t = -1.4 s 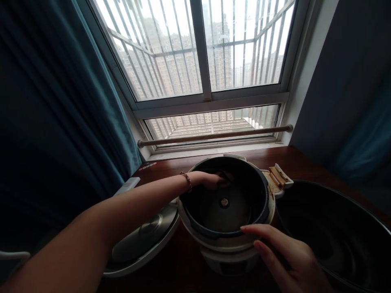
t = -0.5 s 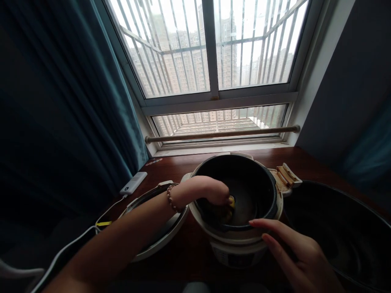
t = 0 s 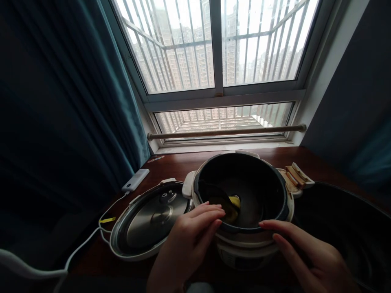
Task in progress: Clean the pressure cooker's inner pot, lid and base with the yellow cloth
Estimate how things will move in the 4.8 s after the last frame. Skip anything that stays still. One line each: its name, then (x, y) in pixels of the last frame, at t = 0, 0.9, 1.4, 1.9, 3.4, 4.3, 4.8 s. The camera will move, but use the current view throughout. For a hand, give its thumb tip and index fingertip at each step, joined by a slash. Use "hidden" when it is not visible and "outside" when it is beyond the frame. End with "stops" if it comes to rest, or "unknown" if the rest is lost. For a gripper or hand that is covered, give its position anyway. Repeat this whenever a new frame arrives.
yellow cloth: (230, 206) hidden hidden (246, 218) (248, 217) (235, 209) (229, 219)
left hand: (219, 224)/(228, 217) (220, 227)/(229, 228) (220, 228)/(230, 226) (219, 228)/(230, 227) (219, 229)/(230, 228) (232, 210)/(239, 191) (234, 214)/(238, 223)
right hand: (275, 241)/(263, 226) (220, 213)/(209, 212) unknown

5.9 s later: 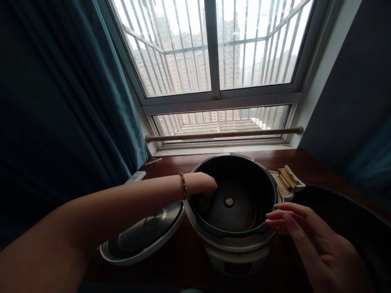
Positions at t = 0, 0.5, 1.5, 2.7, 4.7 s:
yellow cloth: (205, 199) (206, 186) (208, 160) (218, 227) (253, 186)
right hand: (286, 222)/(276, 209) (281, 227)/(272, 212) (277, 227)/(268, 213) (223, 209)/(219, 200) (262, 193)/(263, 196)

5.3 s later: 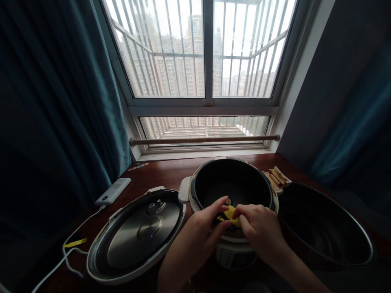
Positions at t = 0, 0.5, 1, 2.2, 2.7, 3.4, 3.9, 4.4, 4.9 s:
yellow cloth: (230, 215) (215, 206) (233, 212) (235, 180) (234, 182) (240, 188) (232, 205) (277, 206) (260, 225)
pressure cooker base: (233, 212) (233, 212) (233, 212) (223, 186) (224, 186) stops
left hand: (227, 221)/(229, 198) (202, 205)/(203, 190) (195, 203)/(192, 188) (219, 200)/(213, 182) (222, 199)/(214, 187) (222, 196)/(218, 183) (222, 201)/(229, 201) (245, 208)/(244, 185) (236, 204)/(236, 194)
right hand: (243, 214)/(234, 221) (219, 218)/(210, 221) (246, 228)/(234, 219) (231, 186)/(229, 187) (234, 187)/(231, 190) (254, 188)/(248, 191) (244, 192)/(238, 201) (285, 193)/(288, 198) (265, 196)/(262, 196)

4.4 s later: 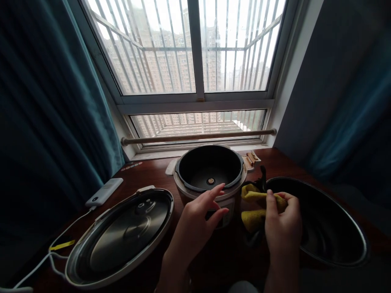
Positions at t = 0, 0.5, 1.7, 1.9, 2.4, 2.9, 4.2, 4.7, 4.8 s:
yellow cloth: (258, 207) (244, 227) (247, 230) stops
dark metal inner pot: (321, 221) (321, 221) (311, 221) (310, 222) (347, 224) (289, 146) (211, 161) (210, 166) (210, 167)
left hand: (224, 209)/(224, 184) (214, 206)/(215, 194) (271, 209)/(266, 197) (270, 208)/(265, 195) (274, 215)/(266, 191) (158, 131)/(193, 124) (148, 157)/(161, 152) (153, 162)/(166, 160) (154, 162)/(167, 161)
right hand: (269, 192)/(274, 197) (252, 195)/(249, 194) (356, 204)/(356, 204) (346, 206)/(349, 206) unknown

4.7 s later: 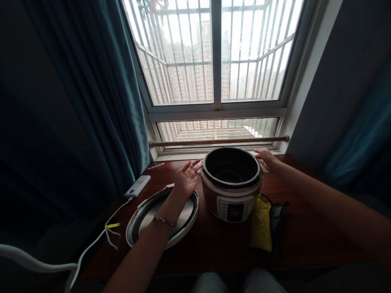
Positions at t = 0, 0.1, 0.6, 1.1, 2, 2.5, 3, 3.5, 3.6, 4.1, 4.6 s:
yellow cloth: (264, 224) (264, 224) (264, 224) (271, 220) (298, 205) (289, 227) (297, 228) (300, 226) (302, 228) (306, 224) (305, 227)
left hand: (191, 161)/(200, 160) (192, 161)/(201, 160) (207, 190)/(204, 181) (226, 255)/(226, 252) (264, 251)/(263, 248) (286, 245)/(285, 241) (317, 285)/(308, 268) (310, 264)/(306, 260) (311, 271)/(308, 266) (296, 292)/(299, 271) (197, 184)/(197, 179)

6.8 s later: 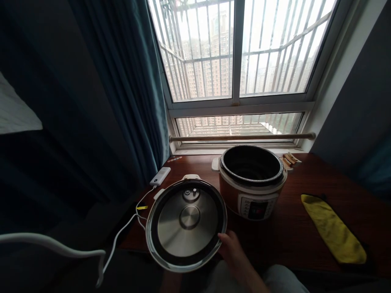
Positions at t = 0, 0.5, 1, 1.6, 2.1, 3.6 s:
pressure cooker lid: (187, 223) (194, 242) (222, 199) (250, 157) (254, 160) (254, 162)
right hand: (219, 234)/(215, 230) (247, 270)/(237, 262) (280, 236)/(257, 224) (292, 168)/(290, 152) (289, 172)/(287, 161) (289, 177)/(287, 166)

